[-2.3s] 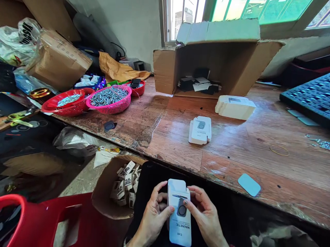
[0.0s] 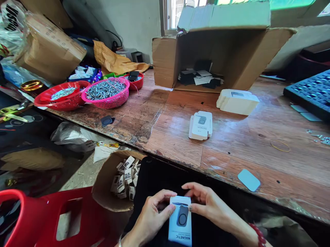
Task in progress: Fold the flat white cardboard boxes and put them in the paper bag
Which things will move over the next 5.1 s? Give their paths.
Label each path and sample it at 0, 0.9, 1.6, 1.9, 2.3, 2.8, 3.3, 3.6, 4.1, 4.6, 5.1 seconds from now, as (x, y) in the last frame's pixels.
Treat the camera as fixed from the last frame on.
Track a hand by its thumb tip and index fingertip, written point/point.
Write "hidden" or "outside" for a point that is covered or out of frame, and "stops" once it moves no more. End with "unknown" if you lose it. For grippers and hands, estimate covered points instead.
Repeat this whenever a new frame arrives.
white printed cardboard box: (180, 220) (119, 180) hidden hidden hidden hidden hidden hidden hidden hidden hidden
white printed cardboard box: (201, 124) (200, 124) (177, 178) (180, 193) (182, 201) (179, 203) (181, 229) (178, 231) (181, 239) (183, 238) (184, 235)
left hand: (177, 207)/(178, 198) (124, 167)/(119, 163) (166, 159)/(188, 170) (177, 173)/(190, 186) (182, 185)/(188, 190) (178, 191)/(170, 181) (177, 215)/(173, 193) (173, 216)/(169, 193) (179, 214)/(177, 211) (178, 212)/(173, 192) (180, 208)/(179, 207)
right hand: (185, 208)/(179, 194) (200, 134)/(197, 129) (182, 191)/(179, 180) (186, 183)/(186, 178) (186, 185)/(189, 179) (181, 194)/(181, 200) (190, 214)/(187, 193) (186, 215)/(184, 200) (187, 212)/(189, 218) (188, 213)/(185, 211) (183, 204)/(182, 210)

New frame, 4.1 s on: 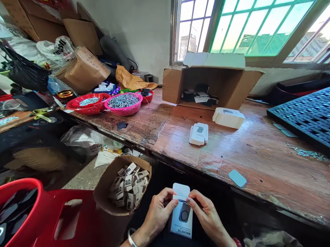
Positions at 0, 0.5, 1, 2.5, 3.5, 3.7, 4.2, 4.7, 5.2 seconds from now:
white printed cardboard box: (182, 214) (183, 213) (183, 212) (181, 208) (132, 174) (134, 173) hidden hidden hidden
white printed cardboard box: (199, 132) (199, 132) (199, 132) (199, 132) (199, 132) (199, 133) (178, 165) (184, 181) (177, 178)
left hand: (180, 199)/(178, 200) (180, 198)/(175, 186) (181, 194)/(180, 197) (179, 193)/(179, 196) (131, 162)/(127, 165) (138, 161)/(135, 162) (171, 151)/(189, 162) (184, 170)/(192, 182) (176, 168)/(180, 175)
right hand: (187, 198)/(188, 206) (188, 196)/(185, 198) (184, 192)/(183, 198) (185, 197)/(183, 193) (198, 141)/(194, 138) (199, 139)/(196, 143) (182, 188)/(174, 181) (189, 173)/(195, 176) (182, 173)/(179, 174)

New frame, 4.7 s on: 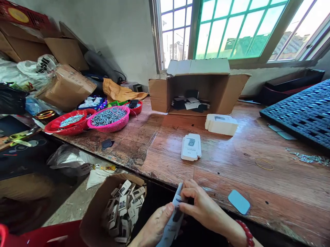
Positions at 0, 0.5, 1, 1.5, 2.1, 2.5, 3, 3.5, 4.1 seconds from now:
white printed cardboard box: (174, 216) (168, 211) (170, 227) (166, 238) outside outside outside outside outside
left hand: (172, 204)/(185, 214) (164, 199)/(171, 206) (165, 216)/(160, 201) (165, 232)/(160, 211) (162, 235)/(157, 233) (162, 223)/(155, 209) (165, 229)/(159, 212) (166, 232)/(164, 216) (166, 237)/(163, 209)
right hand: (181, 204)/(186, 209) (173, 204)/(169, 204) (174, 210)/(174, 204) (172, 219)/(168, 215) (169, 221)/(172, 236) (170, 215)/(167, 218) (167, 222)/(165, 224) (174, 221)/(169, 228) (172, 223)/(172, 230)

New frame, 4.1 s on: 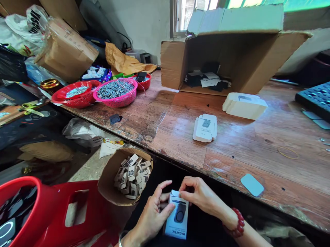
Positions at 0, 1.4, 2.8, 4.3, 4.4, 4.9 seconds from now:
white printed cardboard box: (205, 127) (205, 127) (181, 185) (184, 194) (183, 193) (182, 197)
right hand: (181, 194)/(181, 200) (203, 137)/(200, 135) (191, 174)/(195, 168) (189, 170)/(187, 165) (187, 171)/(184, 169) (184, 175)/(181, 178)

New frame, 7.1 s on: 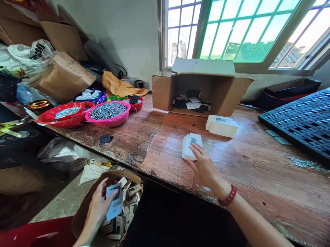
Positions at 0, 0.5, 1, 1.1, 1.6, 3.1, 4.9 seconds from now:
white printed cardboard box: (192, 145) (171, 175) (170, 219) (168, 225) (163, 214) (162, 244) hidden
right hand: (186, 160)/(185, 151) (184, 193)/(174, 186) (178, 202)/(177, 199) (177, 208)/(182, 211) (168, 205)/(169, 215) (168, 217)/(166, 214) unknown

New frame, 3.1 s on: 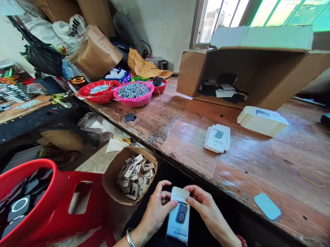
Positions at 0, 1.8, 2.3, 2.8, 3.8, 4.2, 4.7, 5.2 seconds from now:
white printed cardboard box: (179, 216) hidden hidden (188, 206) (187, 209) (186, 210) (188, 203) (190, 196)

